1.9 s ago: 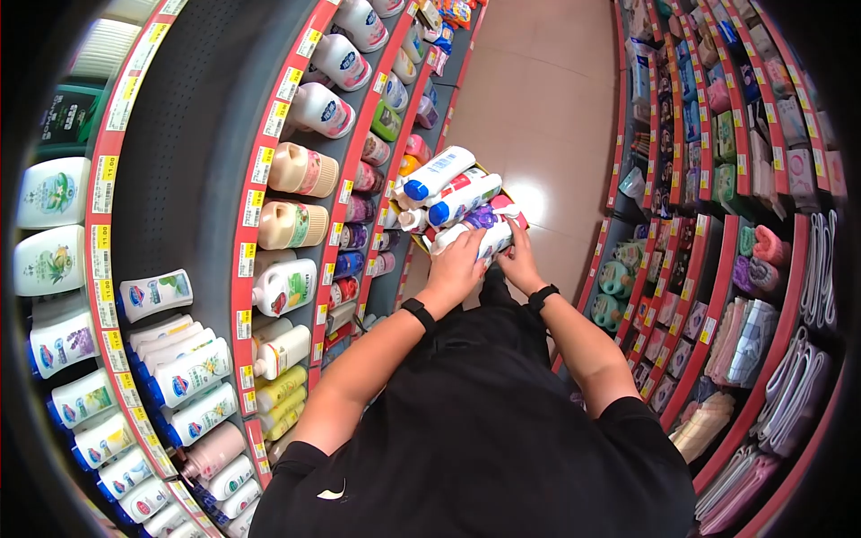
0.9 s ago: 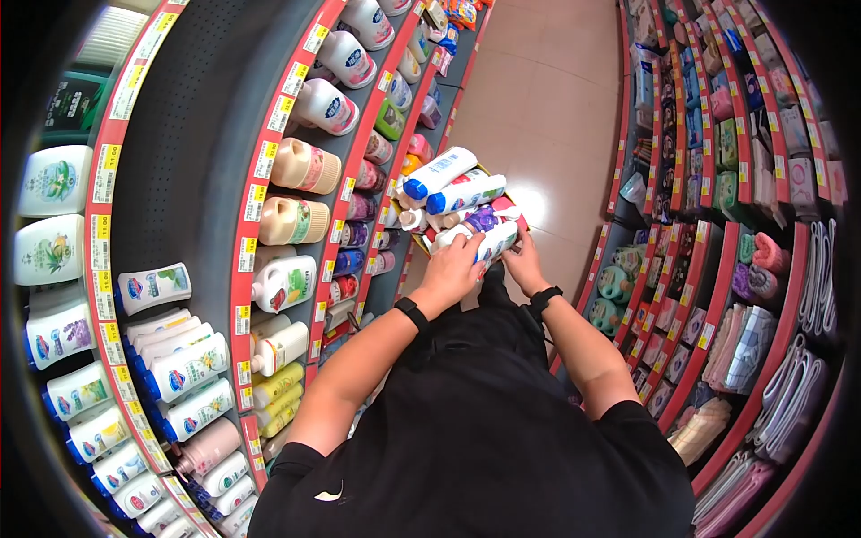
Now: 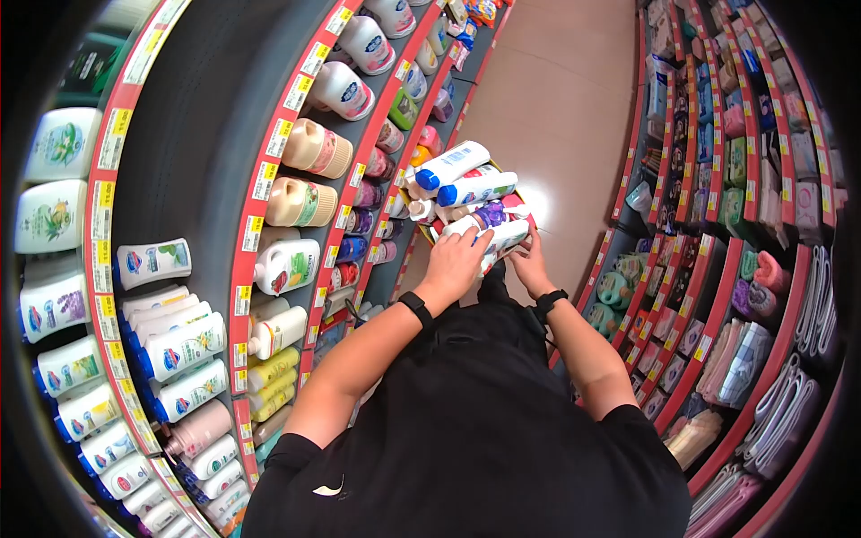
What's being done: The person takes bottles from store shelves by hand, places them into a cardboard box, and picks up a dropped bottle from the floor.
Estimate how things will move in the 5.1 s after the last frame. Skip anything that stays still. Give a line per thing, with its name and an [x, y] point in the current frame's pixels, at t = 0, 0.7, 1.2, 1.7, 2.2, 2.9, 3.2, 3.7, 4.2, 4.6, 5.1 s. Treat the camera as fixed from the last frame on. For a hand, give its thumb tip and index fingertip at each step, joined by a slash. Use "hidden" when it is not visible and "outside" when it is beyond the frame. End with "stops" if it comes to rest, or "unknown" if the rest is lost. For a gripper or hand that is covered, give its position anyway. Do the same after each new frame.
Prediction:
white body wash bottle with blue cap: [506, 237] [488, 244] [488, 244] [488, 244] [488, 244] [488, 244] [488, 244] [488, 244] [488, 244] [488, 244] [505, 274]
blue-capped white bottle with green leaf label: [152, 262] [152, 262] [162, 258] [174, 253] [190, 248] [371, 290] [382, 308] [419, 223] [460, 206] [468, 210] [471, 210]
left hand: [478, 262]/[488, 234] [362, 284]/[359, 266] [216, 295]/[179, 290] [219, 298]/[181, 291] [223, 304]/[196, 292] [393, 307]/[380, 274] [401, 318]/[387, 278] [428, 240]/[401, 222] [460, 211]/[443, 193] [457, 212]/[453, 212] [454, 214]/[453, 212]
right hand: [507, 252]/[530, 222] [519, 219]/[527, 198] [202, 255]/[192, 233] [166, 264]/[159, 246] [183, 246]/[203, 238] [395, 307]/[384, 271] [411, 304]/[388, 271] [452, 242]/[459, 192] [494, 215]/[489, 188] [505, 210]/[501, 191] [517, 209]/[523, 195]

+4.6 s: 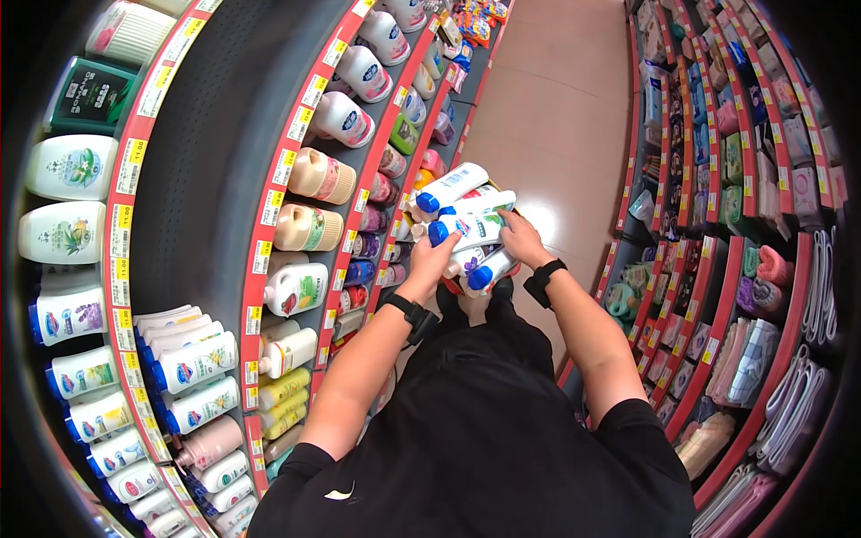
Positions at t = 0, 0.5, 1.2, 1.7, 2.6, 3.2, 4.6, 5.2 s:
white body wash bottle with blue cap: [492, 268] [505, 291] [509, 285] [508, 285] [509, 286] [523, 288] [550, 306] [495, 260]
blue-capped white bottle with green leaf label: [467, 230] [469, 230] [470, 230] [469, 231] [471, 229] [402, 222] [454, 184] [452, 187]
left hand: [455, 233]/[452, 232] [454, 234]/[453, 233] [452, 231]/[446, 228] [450, 231]/[445, 227] [453, 230]/[435, 216] [380, 238]/[366, 225] [447, 188]/[425, 181] [479, 269]/[470, 245]
right hand: [504, 228]/[500, 209] [516, 226]/[521, 212] [507, 271]/[508, 265] [507, 268]/[509, 262] [509, 267]/[503, 267] [526, 268]/[518, 271] [555, 286]/[545, 288] [512, 252]/[487, 256]

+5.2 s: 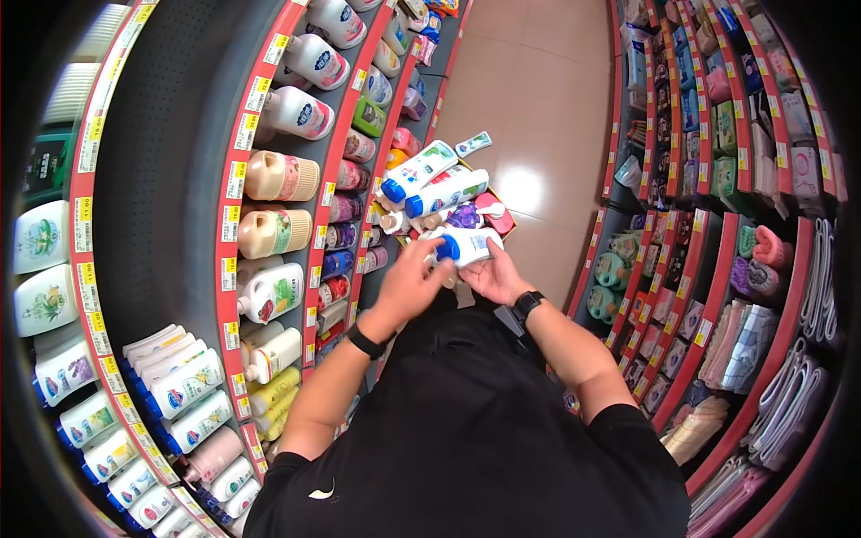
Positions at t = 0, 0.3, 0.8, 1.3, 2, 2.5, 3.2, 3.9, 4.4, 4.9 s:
left hand: [448, 264]/[437, 238] [467, 267]/[451, 223] [468, 237]/[459, 206] [463, 266]/[456, 237] [466, 284]/[459, 240] [418, 300]/[409, 288] [416, 382]/[417, 385] [481, 315]/[479, 316] [527, 288]/[531, 295] [558, 245]/[561, 248]
right hand: [488, 236]/[462, 242] [491, 233]/[462, 262] [497, 238]/[478, 260] [490, 238]/[485, 248] [497, 245]/[486, 251] [536, 273]/[534, 276] [568, 318]/[568, 316] [606, 211]/[604, 216] [630, 155]/[631, 160] [532, 61]/[536, 65]

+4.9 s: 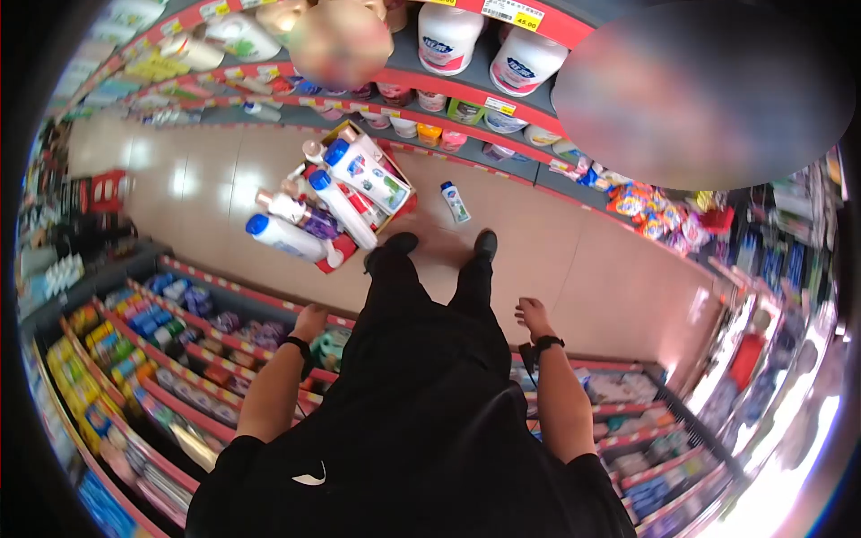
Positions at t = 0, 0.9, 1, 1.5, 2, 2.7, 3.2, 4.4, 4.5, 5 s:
blue-capped white bottle with green leaf label: [456, 202] [456, 202] [456, 202] [450, 199] [462, 224] [485, 274] [431, 267] [724, 35] [725, 40] [728, 49]
left hand: [327, 312]/[327, 313] [441, 304]/[452, 303] [435, 304]/[446, 301] [421, 308]/[434, 303] [436, 300]/[447, 298] [464, 301]/[464, 290] [417, 289]/[414, 263] [345, 278]/[351, 264] [342, 278]/[349, 264] [320, 292]/[326, 279]
right hand: [520, 299]/[517, 299] [478, 235]/[480, 236] [469, 231]/[470, 231] [450, 216]/[448, 211] [457, 231]/[456, 231] [493, 299]/[483, 294] [442, 316]/[440, 242] [701, 37]/[719, 25] [703, 37]/[719, 31] [721, 76]/[744, 85]

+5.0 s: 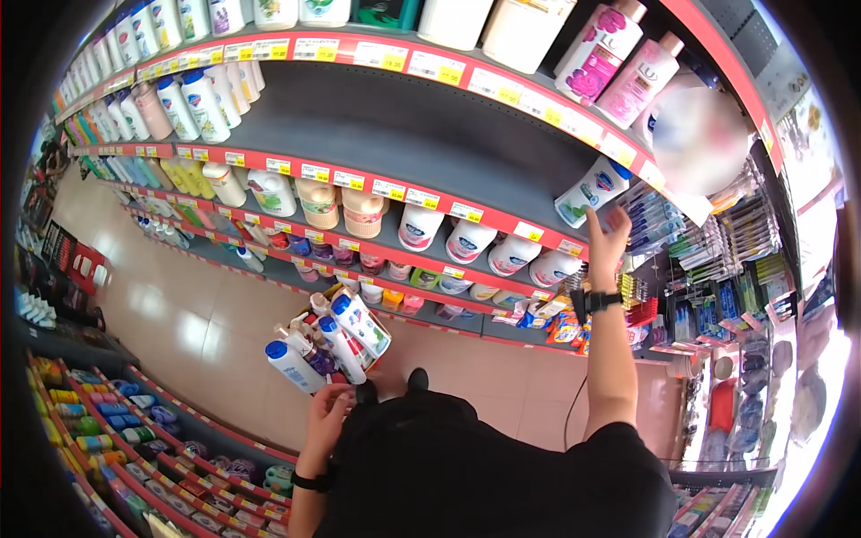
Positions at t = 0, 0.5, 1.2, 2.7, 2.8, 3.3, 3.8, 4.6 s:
blue-capped white bottle with herbal flower label: [204, 106] [204, 106] [204, 106] [204, 106] [204, 106] [202, 102] [189, 134] [195, 113]
left hand: [346, 394]/[350, 386] [323, 412]/[327, 406] [328, 440]/[329, 432] [177, 212]/[182, 196] [182, 180]/[183, 163] [203, 133]/[194, 113] [203, 149]/[198, 123] [211, 122]/[201, 95]
right hand: [588, 213]/[606, 210] [415, 388]/[414, 383] [407, 394]/[403, 387] [206, 272]/[203, 262] [196, 246]/[194, 235] [205, 135]/[223, 110] [203, 140]/[207, 119] [206, 135]/[218, 111]

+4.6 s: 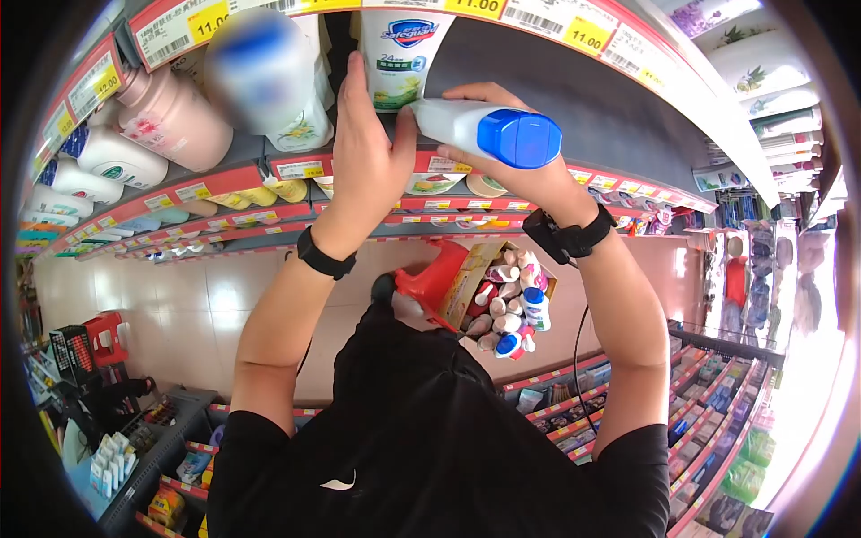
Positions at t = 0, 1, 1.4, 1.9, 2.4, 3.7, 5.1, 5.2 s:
blue-capped white bottle with herbal flower label: [484, 132] [627, 128] [693, 160] [713, 172] [720, 182] stops
blue-capped white bottle with herbal flower label: [400, 61] [453, 68] [510, 80] [518, 83] [593, 111] [697, 162] [710, 172] [710, 172]
white bottle with yellow lemon label: hidden hidden [395, 51] [395, 51] [395, 51] [395, 51] [617, 115] [653, 138]
left hand: [407, 113]/[363, 57] [460, 109]/[432, 73] [500, 120]/[481, 74] [499, 121]/[481, 79] [569, 144]/[553, 113] [480, 136]/[475, 108] [412, 31]/[384, 7] [409, 25]/[380, 3]
right hand: [447, 153]/[451, 100] [609, 132]/[626, 120] [684, 154]/[693, 156] [700, 169]/[710, 181] [605, 155]/[609, 125] [680, 165]/[692, 177] [613, 104]/[624, 94] [652, 124]/[659, 117]

